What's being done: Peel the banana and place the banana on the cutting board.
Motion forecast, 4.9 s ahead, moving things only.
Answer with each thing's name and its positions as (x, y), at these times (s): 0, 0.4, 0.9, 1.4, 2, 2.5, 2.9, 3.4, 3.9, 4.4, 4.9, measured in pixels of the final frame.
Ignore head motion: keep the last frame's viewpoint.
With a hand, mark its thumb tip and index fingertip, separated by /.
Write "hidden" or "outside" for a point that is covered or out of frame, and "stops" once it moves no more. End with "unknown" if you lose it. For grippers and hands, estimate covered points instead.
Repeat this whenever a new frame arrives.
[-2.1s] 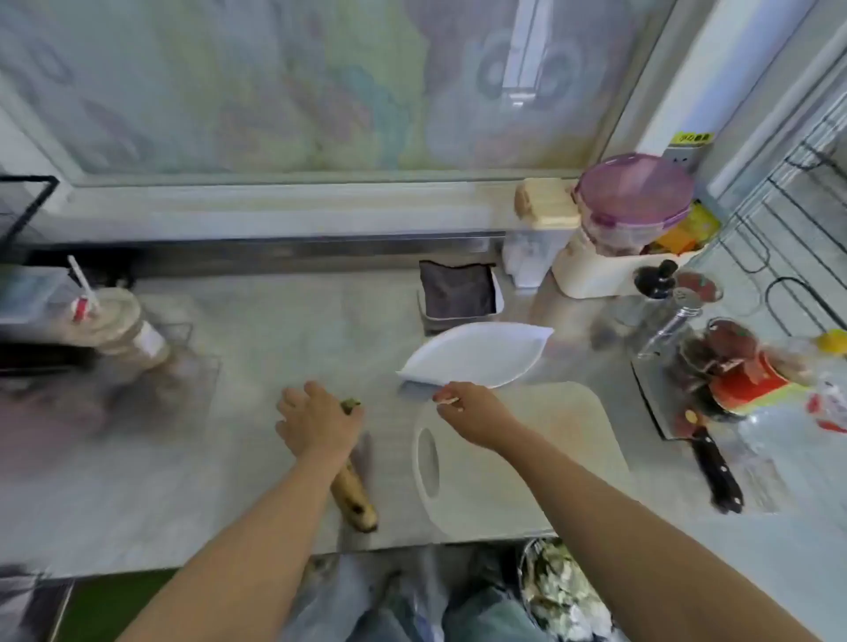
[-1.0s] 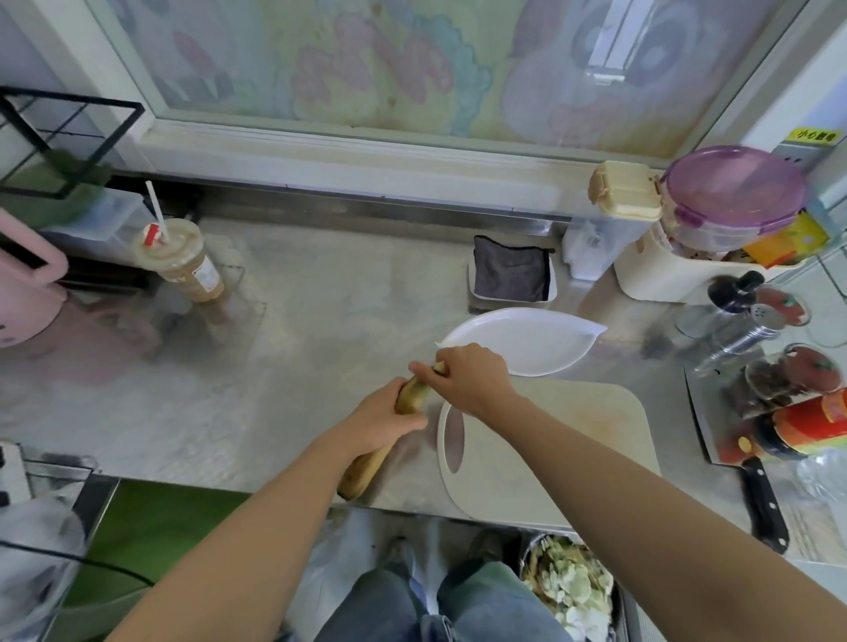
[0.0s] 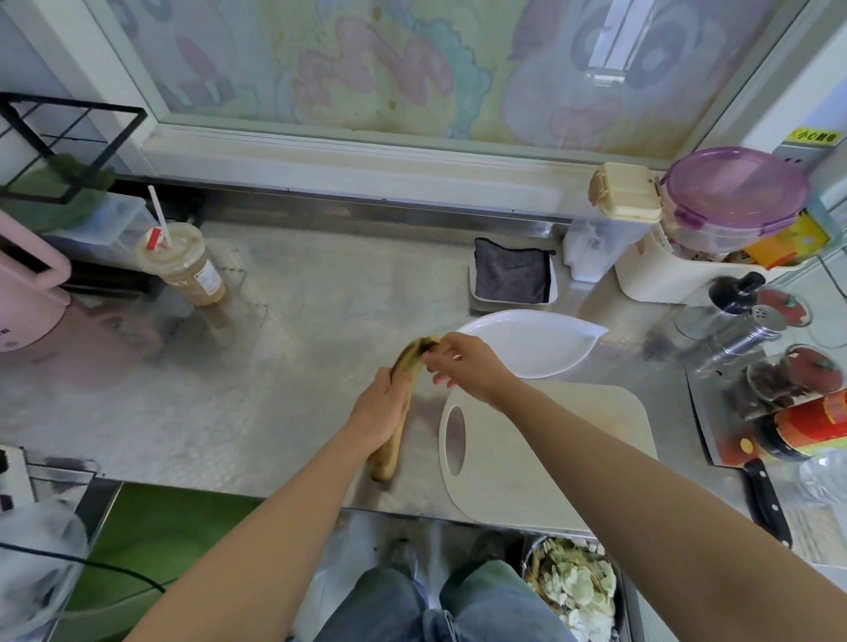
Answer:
banana: (396, 404) (407, 376) (392, 368) (400, 357) (396, 369) (387, 380) (380, 381) (386, 387) (364, 355) (360, 358) (396, 379)
banana peel: hidden hidden hidden hidden hidden hidden hidden hidden (398, 379) (370, 411) (382, 428)
left hand: (412, 366)/(405, 386) (430, 367)/(403, 359) (372, 327)/(386, 342) (372, 346)/(393, 401) (434, 368)/(423, 350) (426, 378)/(408, 357) (418, 374)/(394, 354) (432, 377)/(399, 367) (368, 335)/(356, 330) (361, 329)/(372, 330) (415, 353)/(419, 355)
right hand: (423, 356)/(436, 365) (426, 327)/(415, 334) (423, 353)/(423, 349) (438, 332)/(440, 332) (444, 338)/(438, 337) (435, 350)/(431, 352) (431, 336)/(423, 337) (432, 340)/(425, 349) (458, 385)/(451, 399) (443, 330)/(435, 340) (427, 321)/(431, 337)

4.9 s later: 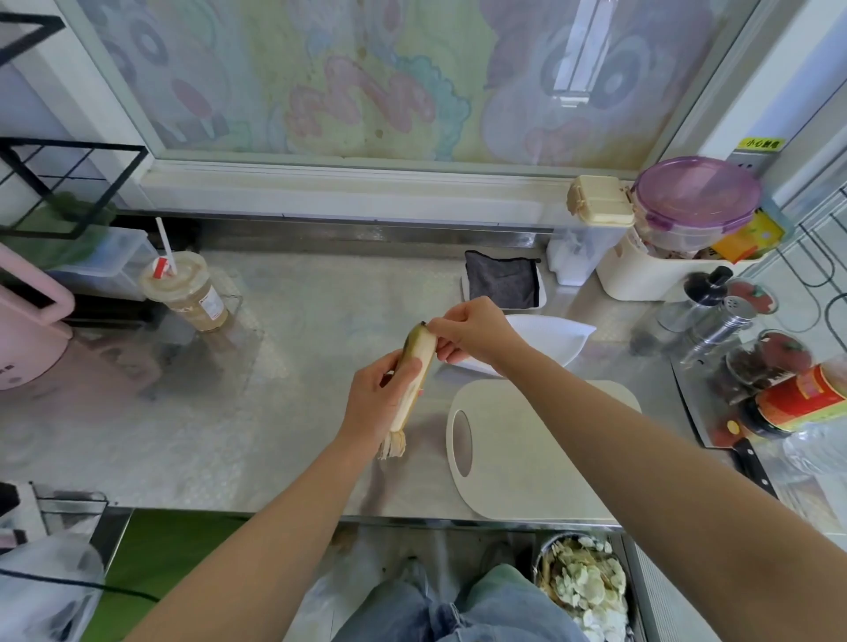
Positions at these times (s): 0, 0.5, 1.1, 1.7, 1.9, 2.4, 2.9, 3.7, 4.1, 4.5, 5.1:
banana: (408, 381) (405, 377) (374, 367) (407, 392) (411, 389) (402, 375) (359, 371) (383, 349) (380, 353) (378, 351) (332, 342)
banana peel: (396, 430) (404, 428) (403, 426) (403, 454) (411, 453) (418, 430) (413, 400) (416, 432) (415, 434) (421, 417) (412, 408)
left hand: (423, 356)/(426, 359) (416, 343)/(412, 346) (358, 331)/(375, 337) (414, 351)/(423, 356) (410, 348)/(428, 358) (413, 352)/(417, 355) (337, 349)/(343, 352) (378, 320)/(379, 321) (369, 320)/(379, 324) (386, 328)/(381, 331) (348, 332)/(336, 340)
right hand: (431, 327)/(435, 342) (438, 327)/(431, 338) (456, 336)/(451, 345) (439, 336)/(442, 349) (435, 331)/(440, 346) (443, 351)/(444, 362) (463, 359)/(461, 370) (410, 376)/(407, 394) (407, 415)/(397, 392) (408, 395)/(426, 397) (416, 388)/(437, 420)

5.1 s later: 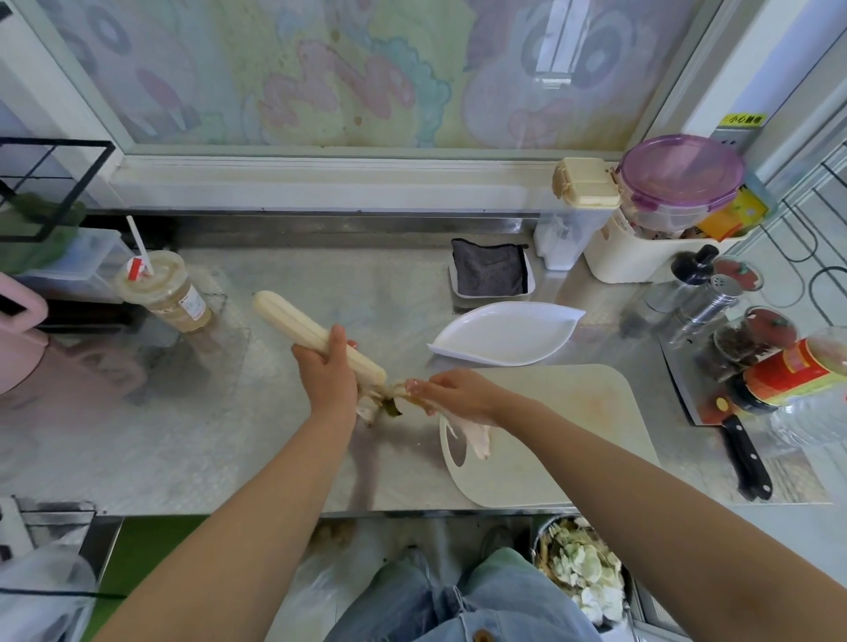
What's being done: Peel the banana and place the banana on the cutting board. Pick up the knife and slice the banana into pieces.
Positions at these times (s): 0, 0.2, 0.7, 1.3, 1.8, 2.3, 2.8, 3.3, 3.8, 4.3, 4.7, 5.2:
banana: (319, 338) (337, 345) (317, 373) (341, 398) (288, 401) (326, 397) (453, 410) (539, 423) (541, 430) (543, 429) (544, 425) (546, 432)
banana peel: (404, 401) (415, 403) (407, 369) (430, 327) (382, 359) (382, 402) stops
cleaver with black handle: (713, 404) (713, 404) (713, 404) (713, 404) (713, 404) (713, 404) (713, 404) (713, 404) (713, 404) (704, 403) (679, 385) (624, 414)
left hand: (335, 327)/(323, 336) (351, 330)/(349, 341) (327, 355)/(330, 361) (358, 391)/(353, 382) (298, 377)/(294, 380) (327, 379)/(330, 381) (468, 401)/(463, 392) (537, 437)/(539, 413) (583, 465)/(575, 421) (572, 450)/(580, 424) (574, 444)/(579, 419) (584, 447)/(588, 421)
right hand: (406, 381)/(429, 412) (388, 395)/(403, 396) (420, 364)/(419, 372) (448, 330)/(431, 322) (393, 361)/(379, 360) (433, 396)/(423, 388) (472, 359)/(463, 368) (593, 413)/(591, 408) (678, 424)/(667, 408) (719, 442)/(734, 423) (685, 407)/(695, 410) (638, 437)/(644, 444)

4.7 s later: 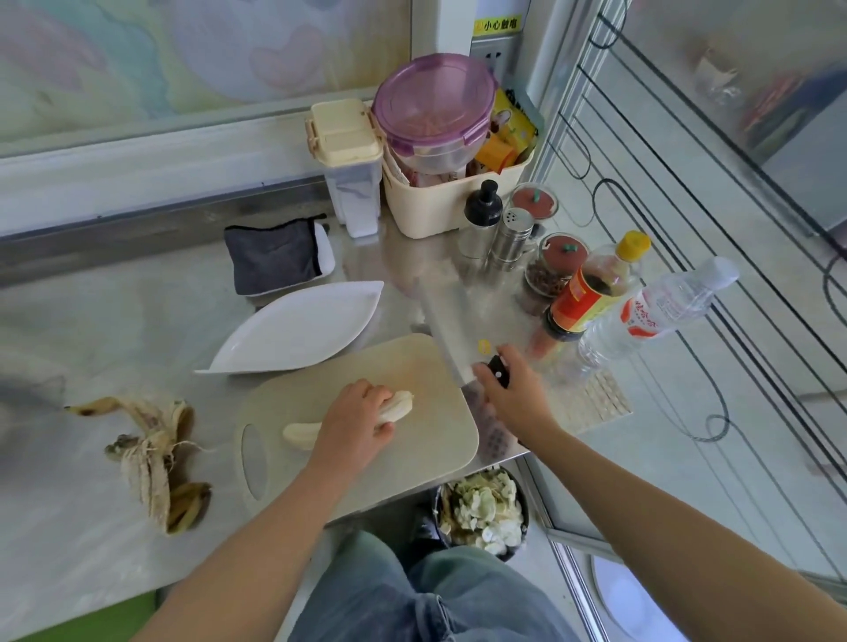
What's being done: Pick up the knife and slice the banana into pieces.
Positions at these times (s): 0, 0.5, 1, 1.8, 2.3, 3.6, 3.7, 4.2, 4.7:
banana: (349, 424) (352, 431) (343, 440) stops
cleaver with black handle: (471, 344) (430, 387) (415, 393) (410, 395) (410, 397) (400, 405) (401, 401) (409, 399) (398, 404)
right hand: (478, 367)/(489, 367) (443, 409)/(454, 413) (434, 414)/(439, 411) (432, 422)/(438, 425) (435, 419)/(440, 424) (424, 429)/(430, 433) (422, 427)/(429, 432) (436, 418)/(436, 416) (424, 429)/(428, 433)

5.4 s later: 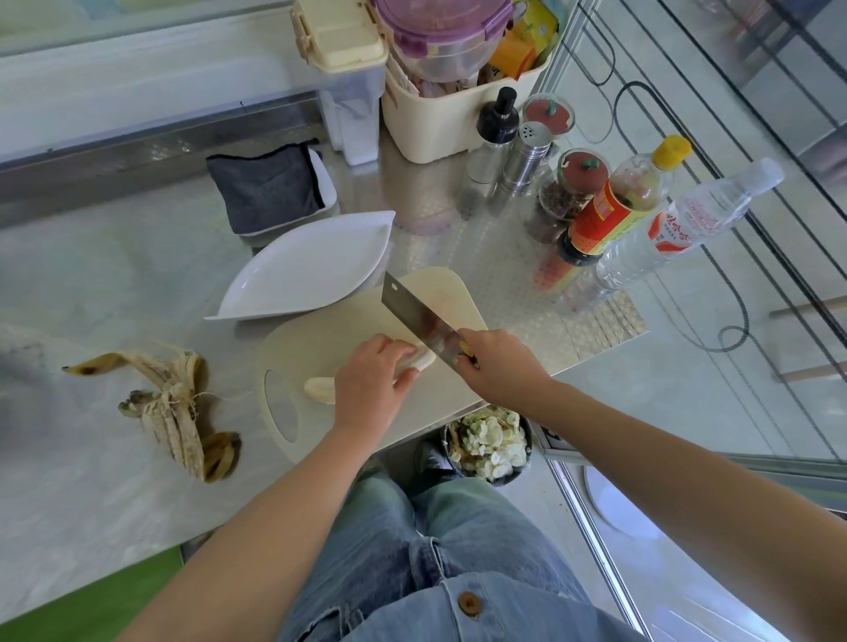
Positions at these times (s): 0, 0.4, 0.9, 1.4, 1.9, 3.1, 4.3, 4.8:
banana: (368, 380) (368, 380) (368, 381) (367, 381) (365, 382) (365, 381) (328, 426) (328, 426)
cleaver with black handle: (434, 334) (424, 333) (433, 332) (422, 335) (430, 333) (427, 337) (422, 339) (412, 363)
banana slices: hidden hidden hidden hidden hidden hidden (423, 335) (420, 354)
left hand: (413, 371)/(409, 354) (413, 372)/(409, 356) (413, 371)/(408, 355) (413, 372)/(409, 356) (413, 372)/(408, 355) (412, 372)/(408, 356) (432, 351)/(438, 345) (413, 376)/(409, 376)
right hand: (465, 350)/(467, 357) (450, 359)/(459, 363) (464, 350)/(468, 354) (450, 362)/(457, 367) (459, 347)/(465, 353) (457, 354)/(463, 359) (450, 384)/(432, 353) (440, 369)/(413, 338)

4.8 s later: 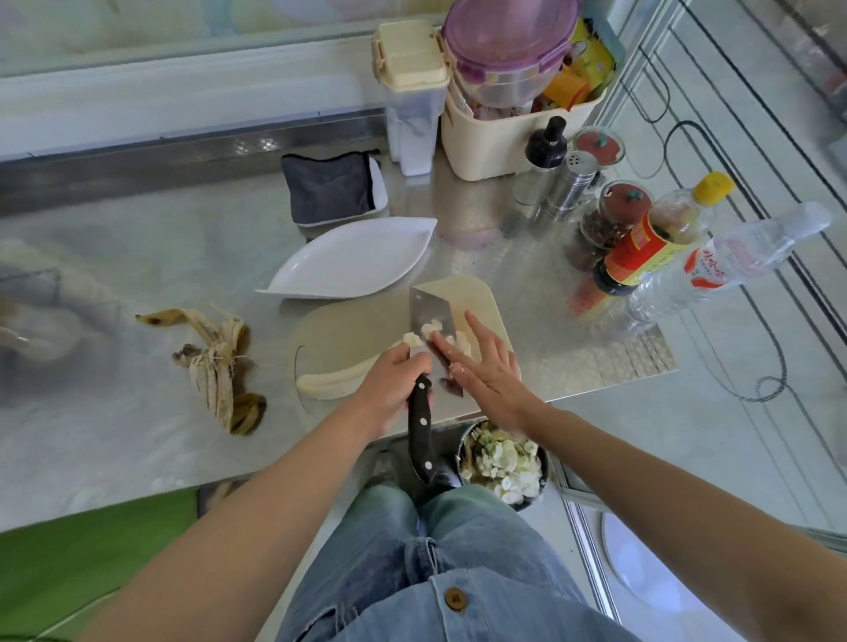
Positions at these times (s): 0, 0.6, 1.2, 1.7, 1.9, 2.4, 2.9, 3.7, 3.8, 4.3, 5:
banana: (355, 380) (355, 380) (355, 380) (355, 380) (355, 380) (355, 380) (355, 380) (355, 375) (355, 375) (349, 362) (351, 358)
cleaver with black handle: (429, 356) (418, 362) (413, 367) (410, 364) (408, 362) (406, 351) (410, 328) (464, 347) (466, 366) (488, 368) (483, 330)
left hand: (428, 368)/(423, 367) (415, 370)/(402, 373) (412, 381)/(407, 381) (410, 375)/(392, 373) (407, 373)/(389, 374) (402, 364)/(389, 370) (421, 357)/(419, 354) (387, 387)/(387, 349) (382, 381)/(383, 347) (372, 364)/(364, 341) (373, 369)/(368, 345)
right hand: (454, 365)/(433, 332) (450, 342)/(446, 314) (432, 353)/(414, 321) (434, 355)/(422, 323) (438, 345)/(433, 312) (448, 338)/(443, 305) (447, 314)/(441, 303) (474, 363)/(469, 351) (478, 378)/(474, 373) (506, 373)/(509, 375) (495, 338)/(503, 342)

